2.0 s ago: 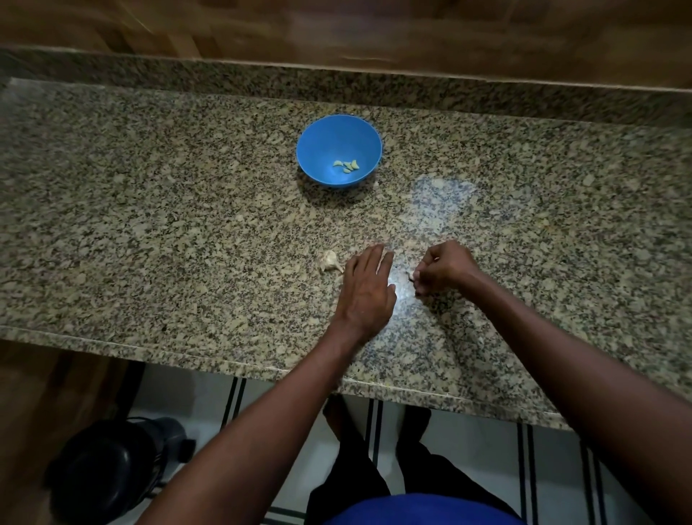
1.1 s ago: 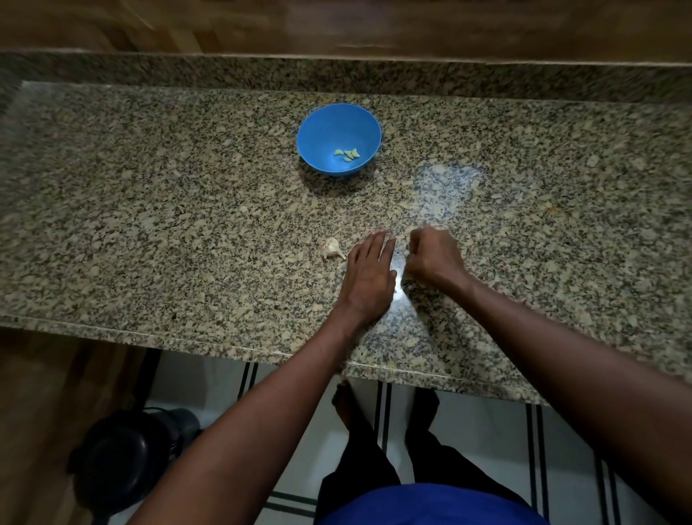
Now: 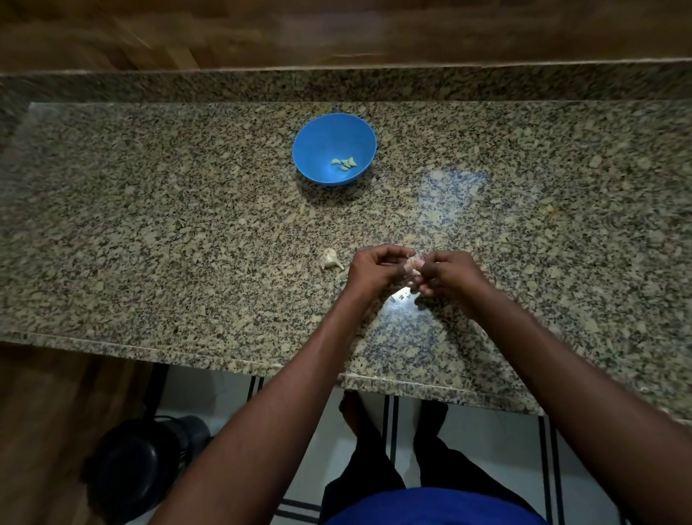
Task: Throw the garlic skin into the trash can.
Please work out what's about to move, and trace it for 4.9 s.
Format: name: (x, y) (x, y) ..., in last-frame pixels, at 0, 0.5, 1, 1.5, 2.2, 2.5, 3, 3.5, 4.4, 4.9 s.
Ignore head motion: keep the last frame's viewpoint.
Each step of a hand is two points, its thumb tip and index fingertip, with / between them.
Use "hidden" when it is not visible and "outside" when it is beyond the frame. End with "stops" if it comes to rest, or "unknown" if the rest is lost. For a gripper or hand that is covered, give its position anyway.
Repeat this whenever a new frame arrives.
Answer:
garlic clove: (414, 264) (420, 266) (416, 264) (418, 264) (424, 261) (424, 261) (423, 261) (426, 256) (424, 266) (427, 265)
right hand: (417, 266)/(418, 272) (421, 267)/(427, 271) (426, 263)/(423, 264) (418, 265)/(424, 279) (429, 262)/(432, 276) (426, 262)/(424, 275) (428, 260)/(429, 265) (430, 257)/(434, 258) (431, 269)/(433, 271) (430, 268)/(432, 265)

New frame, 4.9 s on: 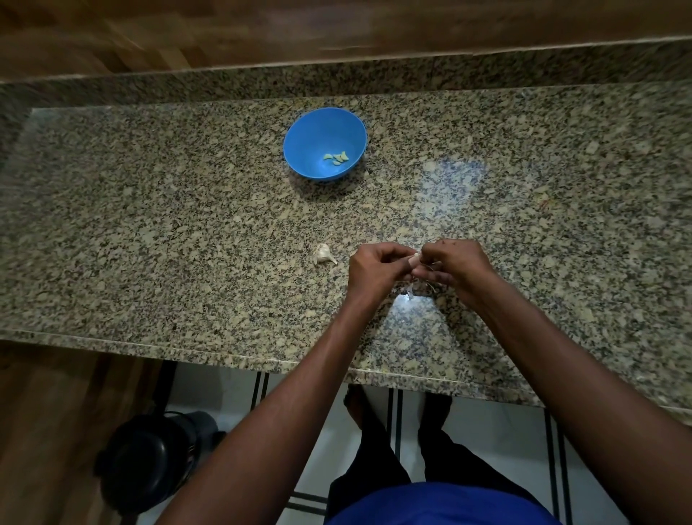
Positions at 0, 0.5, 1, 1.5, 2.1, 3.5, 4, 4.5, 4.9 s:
garlic clove: (417, 258) (411, 255) (415, 255) (420, 258) (415, 256) (424, 251) (426, 251) (422, 246) (406, 219)
left hand: (413, 260)/(410, 257) (408, 258)/(409, 251) (410, 262)/(409, 251) (416, 258)/(413, 255) (403, 262)/(403, 263) (409, 262)/(403, 260) (416, 252)/(416, 248) (408, 250)/(405, 251) (379, 250)/(384, 244)
right hand: (421, 260)/(423, 258) (432, 262)/(427, 273) (419, 254)/(421, 275) (428, 260)/(437, 263) (420, 254)/(426, 272) (430, 254)/(434, 260) (433, 249)/(432, 262) (431, 249)/(434, 253) (412, 218)/(411, 216)

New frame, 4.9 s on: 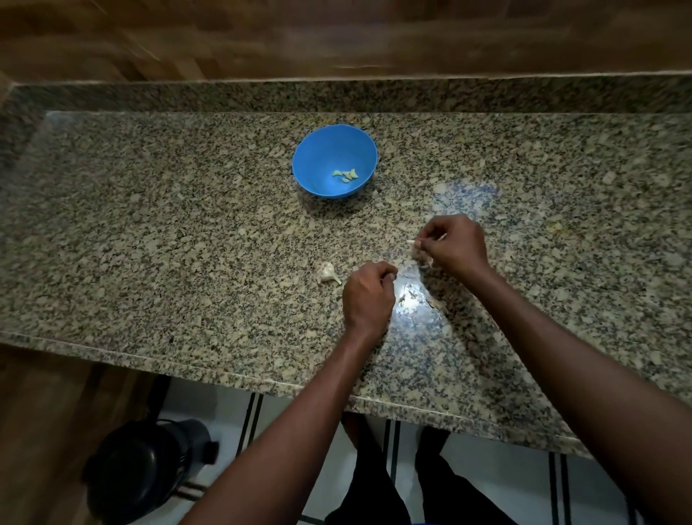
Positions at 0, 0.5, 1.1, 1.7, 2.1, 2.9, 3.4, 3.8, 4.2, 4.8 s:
garlic clove: (414, 242) (396, 235) (396, 235) (396, 235) (396, 235) (396, 235) (396, 235) (396, 235) (396, 235) hidden
garlic skin pieces: (422, 300) (422, 300) (423, 309) (444, 314) (459, 308) (475, 333) (479, 325) (484, 322) (433, 338) (143, 470)
left hand: (385, 273)/(390, 266) (424, 277)/(416, 248) (405, 316)/(407, 314) (429, 315)/(430, 319) (397, 300)/(406, 310) (414, 310)/(421, 314) (444, 325)/(450, 335) (452, 332)/(458, 345) (370, 342)/(368, 339) (84, 514)/(73, 513)
right hand: (420, 242)/(419, 239) (433, 255)/(428, 252) (441, 311)/(442, 320) (456, 310)/(454, 314) (461, 316)/(461, 312) (486, 328)/(485, 329) (490, 327)/(496, 331) (496, 332)/(499, 334) (438, 343)/(442, 347) (131, 487)/(125, 497)

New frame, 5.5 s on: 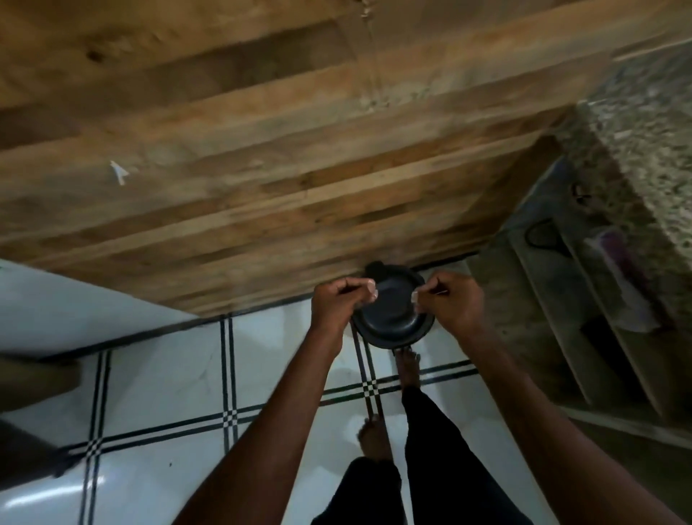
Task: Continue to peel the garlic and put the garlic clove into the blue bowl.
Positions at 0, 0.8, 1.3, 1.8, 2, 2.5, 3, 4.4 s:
garlic skin pieces: (414, 297) (396, 299) (390, 304) (390, 304) (390, 304) hidden hidden hidden
left hand: (370, 291)/(370, 286) (377, 299)/(375, 296) (379, 314)/(377, 311) (382, 297)/(380, 298) (387, 297)/(387, 296) (537, 279)/(547, 271) outside outside
right hand: (414, 298)/(419, 296) (398, 299)/(396, 294) (398, 300)/(406, 299) (399, 301)/(407, 303) (403, 296)/(404, 299) (570, 301)/(560, 300) outside outside

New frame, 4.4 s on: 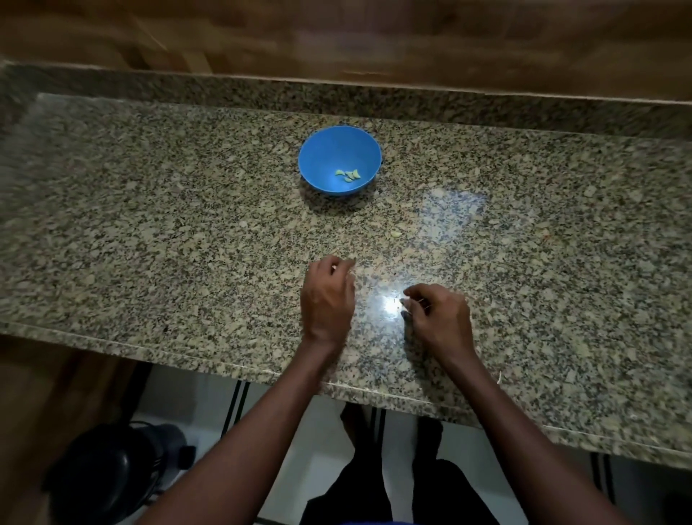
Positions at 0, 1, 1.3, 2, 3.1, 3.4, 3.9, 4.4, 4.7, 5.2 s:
garlic clove: (396, 233) (337, 170) (343, 181) stops
garlic bulb: (334, 267) (334, 267) (334, 267) (348, 272) (362, 252) (369, 254) (367, 252) (366, 251) (368, 249) (371, 243)
left hand: (347, 275)/(345, 259) (341, 277)/(305, 249) (339, 276)/(307, 246) (348, 278)/(341, 255) (360, 261)/(359, 243) (365, 257)/(363, 247) (365, 259)/(361, 243) (362, 260)/(363, 242) (362, 258)/(363, 240) (368, 251)/(368, 235)
right hand: (406, 298)/(406, 289) (350, 166)/(342, 165) (349, 164)/(341, 165) (364, 267)/(359, 268) (377, 251)/(375, 258) (379, 255)/(376, 251) (378, 257)/(372, 254) (376, 255)/(372, 251) (377, 252)/(373, 253) (380, 243)/(374, 242)

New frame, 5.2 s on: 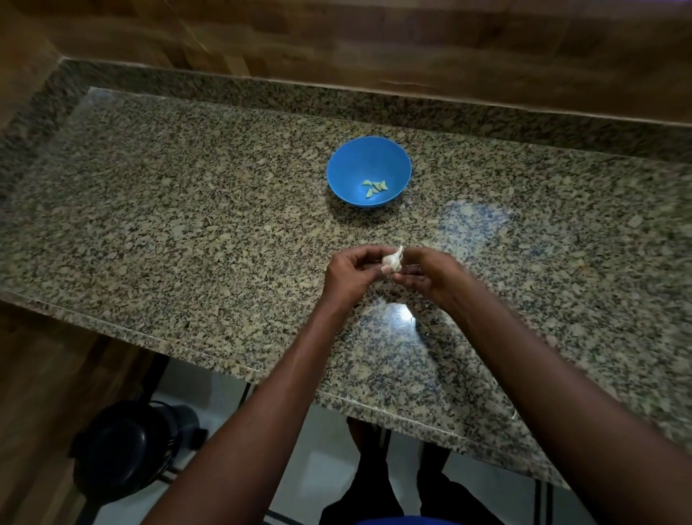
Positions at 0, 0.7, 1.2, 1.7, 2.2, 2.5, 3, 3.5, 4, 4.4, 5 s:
garlic bulb: (393, 261) (369, 267) stops
garlic clove: hidden (408, 280) (458, 298) (455, 302) (449, 305) (449, 304) (452, 305) (455, 307) (458, 308) (455, 313) hidden
left hand: (389, 269)/(390, 253) (361, 271)/(375, 253) (406, 309)/(417, 287) (420, 309)/(419, 281) (427, 308)/(420, 272) (425, 310)/(420, 272) (431, 318)/(418, 274) stops
right hand: (402, 261)/(396, 260) (416, 280)/(413, 278) (452, 303)/(459, 304) (457, 306)/(460, 303) (448, 307)/(455, 302) (448, 301)/(453, 299) (454, 308)/(459, 302) (456, 304)/(453, 302) (458, 312)/(465, 309) (455, 309)/(460, 307) (452, 291)/(451, 299)

